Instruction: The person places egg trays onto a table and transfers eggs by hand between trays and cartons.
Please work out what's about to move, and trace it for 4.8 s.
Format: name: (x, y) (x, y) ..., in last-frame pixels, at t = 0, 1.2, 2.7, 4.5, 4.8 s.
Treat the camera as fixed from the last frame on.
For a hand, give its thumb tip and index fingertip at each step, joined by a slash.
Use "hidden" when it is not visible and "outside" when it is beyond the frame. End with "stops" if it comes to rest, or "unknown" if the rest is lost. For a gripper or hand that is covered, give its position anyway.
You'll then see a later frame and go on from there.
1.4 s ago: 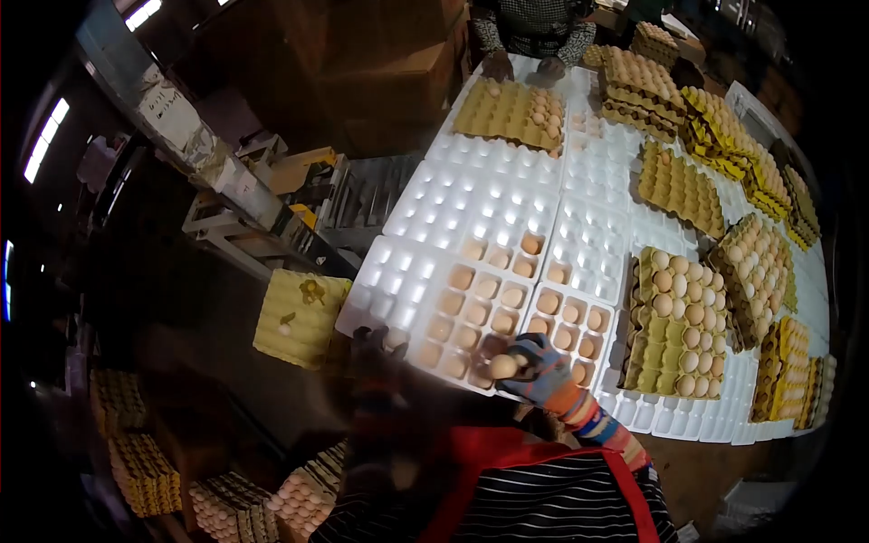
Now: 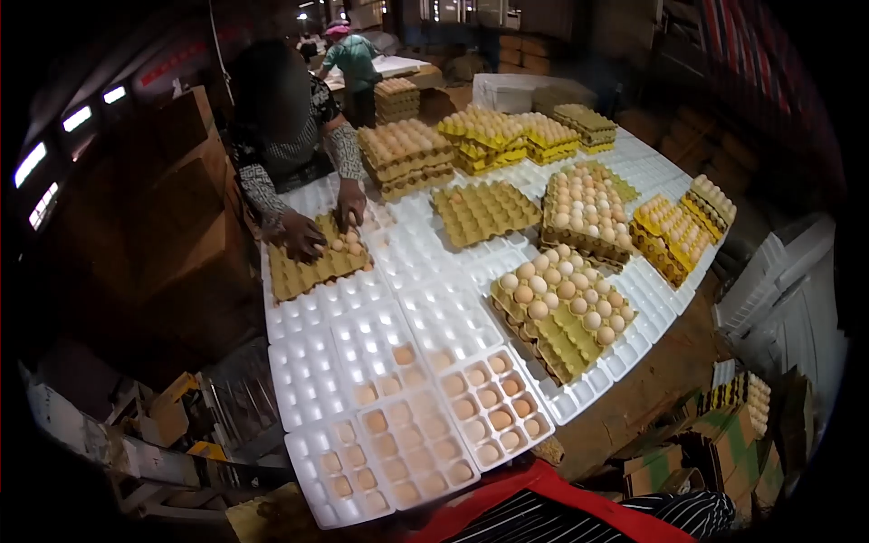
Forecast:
handful of eggs: hidden (601, 300) (606, 277) (299, 449) (308, 451)
handful of eggs: (532, 301) (532, 301) (518, 291) (308, 471) hidden
left hand: (391, 485)/(383, 475) (540, 385)/(537, 366) (533, 308)/(515, 284) (293, 460)/(281, 455) (306, 465)/(296, 457)
right hand: (597, 496)/(598, 497) (596, 303)/(596, 298) (602, 275)/(588, 268) (290, 448)/(276, 437) (312, 452)/(300, 444)

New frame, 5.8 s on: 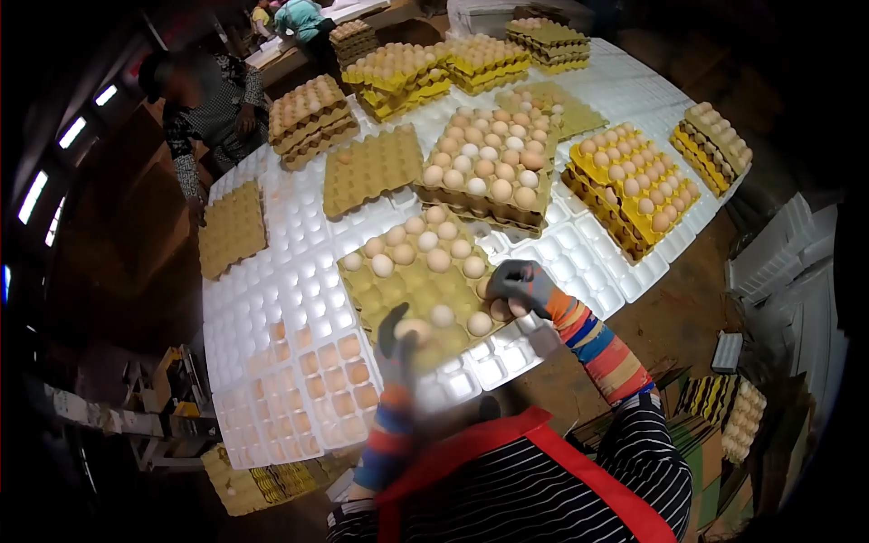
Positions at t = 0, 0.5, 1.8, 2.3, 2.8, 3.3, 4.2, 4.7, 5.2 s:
handful of eggs: (505, 304) (539, 290) (430, 399) hidden hidden hidden hidden hidden hidden
handful of eggs: (413, 330) (428, 303) (403, 407) (450, 396) (526, 357) (542, 321) hidden hidden hidden
handful of eggs: hidden hidden (482, 276) (482, 276) (482, 276) (482, 276) (469, 256) (490, 248) (474, 244)
handful of eggs: hidden hidden hidden hidden hidden (404, 256) (378, 258) (401, 248) (417, 226)
left hand: (424, 329)/(412, 310) (429, 306)/(427, 283) (404, 415)/(393, 395) (461, 406)/(454, 382) (534, 368)/(532, 345) (541, 325)/(552, 306) (385, 265)/(370, 245) (408, 257)/(402, 232) (430, 251)/(424, 226)
right hand: (491, 295)/(492, 293) (526, 290)/(513, 279) (436, 409)/(439, 382) (491, 364)/(491, 347) (580, 363)/(580, 353) (580, 335)/(582, 323) (461, 266)/(480, 254) (479, 235)/(473, 233) (467, 250)/(483, 242)

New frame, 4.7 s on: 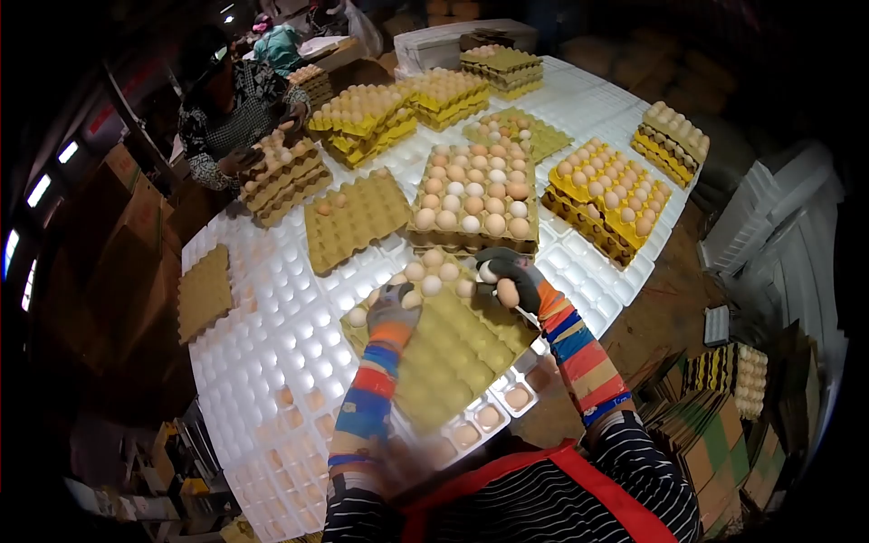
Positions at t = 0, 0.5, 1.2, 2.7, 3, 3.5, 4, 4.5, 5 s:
handful of eggs: (498, 282) (477, 281) (591, 272) hidden hidden hidden hidden hidden hidden
handful of eggs: (406, 296) (417, 272) (540, 270) hidden hidden hidden hidden hidden hidden
handful of eggs: hidden hidden hidden (442, 263) (442, 263) (441, 265) (428, 257) (412, 259) (592, 269)
handful of eggs: hidden hidden (375, 301) (375, 301) (375, 301) (350, 319) (351, 306) (387, 281) (427, 257)
left hand: (414, 304)/(403, 280) (434, 294)/(423, 271) (508, 269)/(539, 257) (566, 343)/(565, 327) (496, 359)/(490, 347) (370, 329)/(350, 306) (361, 295)/(354, 297) (391, 289)/(379, 269) (446, 270)/(427, 249)
right hand: (489, 272)/(480, 271) (475, 288)/(486, 277) (584, 268)/(581, 256) (538, 128)/(542, 124) (523, 110)/(523, 106) (452, 279)/(440, 264) (434, 265)/(424, 253) (413, 276)/(408, 266) (594, 281)/(596, 258)

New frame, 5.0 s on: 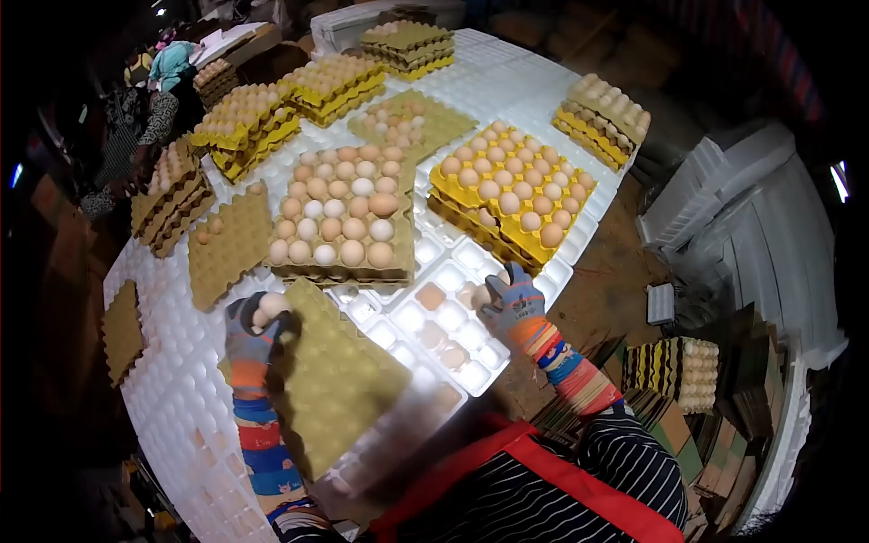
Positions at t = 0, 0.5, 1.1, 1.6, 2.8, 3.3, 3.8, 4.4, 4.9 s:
olive pulp egg tray: (326, 373) (326, 373) (326, 373) (304, 372) (523, 148) stops
handful of eggs: (481, 295) (518, 288) (513, 277) hidden hidden hidden hidden hidden hidden
handful of eggs: (269, 310) (462, 313) hidden hidden hidden hidden hidden hidden hidden
handful of eggs: hidden hidden hidden hidden hidden (357, 366) (350, 349) (356, 374) (331, 412)
handful of eggs: hidden hidden hidden hidden hidden (328, 430) (303, 439) (285, 408) (226, 448)
left hand: (291, 321)/(270, 298) (479, 319)/(469, 298) (531, 325)/(533, 310) (290, 453)/(261, 454) (384, 413)/(357, 403) (346, 432)/(318, 419) (326, 449)/(317, 443) (321, 414)/(307, 397) (235, 442)/(217, 444)
right hand: (483, 308)/(486, 280) (518, 303)/(514, 276) (537, 289)/(532, 274) (444, 352)/(434, 323) (479, 342)/(461, 323) (358, 369)/(348, 359) (350, 371)/(335, 352) (348, 386)/(328, 371) (347, 423)/(328, 416)

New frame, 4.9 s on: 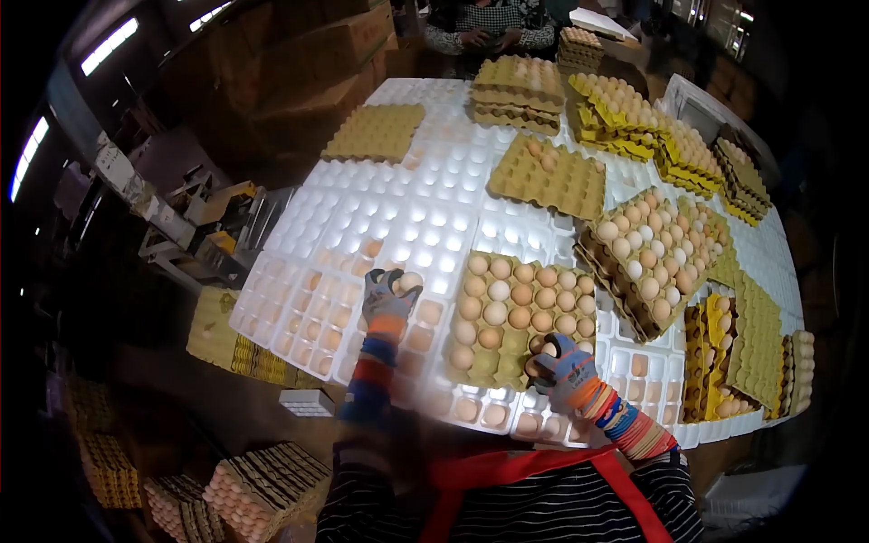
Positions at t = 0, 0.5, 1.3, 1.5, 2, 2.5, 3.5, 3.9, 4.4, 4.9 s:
handful of eggs: (542, 360) (445, 275) hidden hidden hidden hidden hidden hidden hidden hidden
handful of eggs: (406, 284) (409, 247) hidden hidden hidden hidden hidden hidden hidden hidden
handful of eggs: hidden hidden (492, 309) (494, 307) (496, 281) (510, 252) (454, 210) hidden hidden hidden
handful of eggs: hidden hidden hidden (463, 305) (433, 285) (467, 258) (412, 203) (420, 210) stops
handful of eggs: hidden hidden hidden hidden hidden hidden hidden (518, 277) (526, 285) (523, 308)
handful of eggs: hidden hidden hidden hidden hidden hidden (463, 337) (463, 337) (465, 334) (445, 351)
left hand: (421, 289)/(403, 273) (416, 241)/(417, 236) (464, 315)/(473, 293) (471, 319)/(478, 296) (451, 275)/(450, 275) (464, 271)/(470, 240) (417, 187)/(417, 179) (469, 249)/(475, 231) (466, 331)/(476, 309) (464, 368)/(475, 340)
right hand: (539, 377)/(538, 360) (437, 282)/(436, 269) (491, 326)/(488, 299) (498, 319)/(500, 294) (493, 293)/(494, 278) (504, 273)/(503, 256) (455, 208)/(451, 200) (529, 259)/(524, 245) (532, 293)/(533, 274) (524, 322)/(525, 299)

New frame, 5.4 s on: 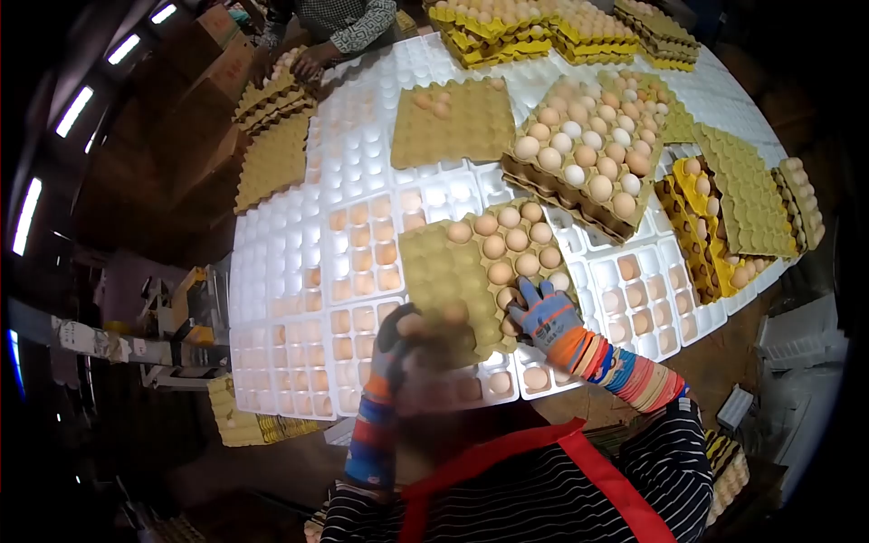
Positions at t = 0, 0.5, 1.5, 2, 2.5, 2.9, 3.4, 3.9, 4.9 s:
handful of eggs: (516, 310) (462, 307) (295, 234) hidden hidden hidden hidden hidden hidden
handful of eggs: (411, 326) (409, 300) (290, 237) hidden hidden hidden hidden hidden hidden
handful of eggs: hidden hidden hidden hidden (557, 282) (548, 247) (518, 231) (338, 284) (264, 246)
handful of eggs: hidden hidden hidden hidden (460, 231) (510, 297) (491, 240) (274, 285) (253, 268)
left hand: (417, 335)/(411, 307) (412, 310)/(396, 285) (294, 236)/(287, 223) (307, 242)/(304, 231) (461, 240)/(461, 218) (515, 304)/(507, 283) (496, 256)/(491, 228) (291, 280)/(276, 275) (247, 254)/(250, 246)
right hand: (524, 326)/(520, 308) (466, 328)/(467, 289) (296, 237)/(293, 226) (426, 265)/(440, 249) (542, 265)/(540, 262) (544, 251)/(539, 224) (521, 242)/(523, 218) (338, 297)/(341, 267) (261, 248)/(257, 240)

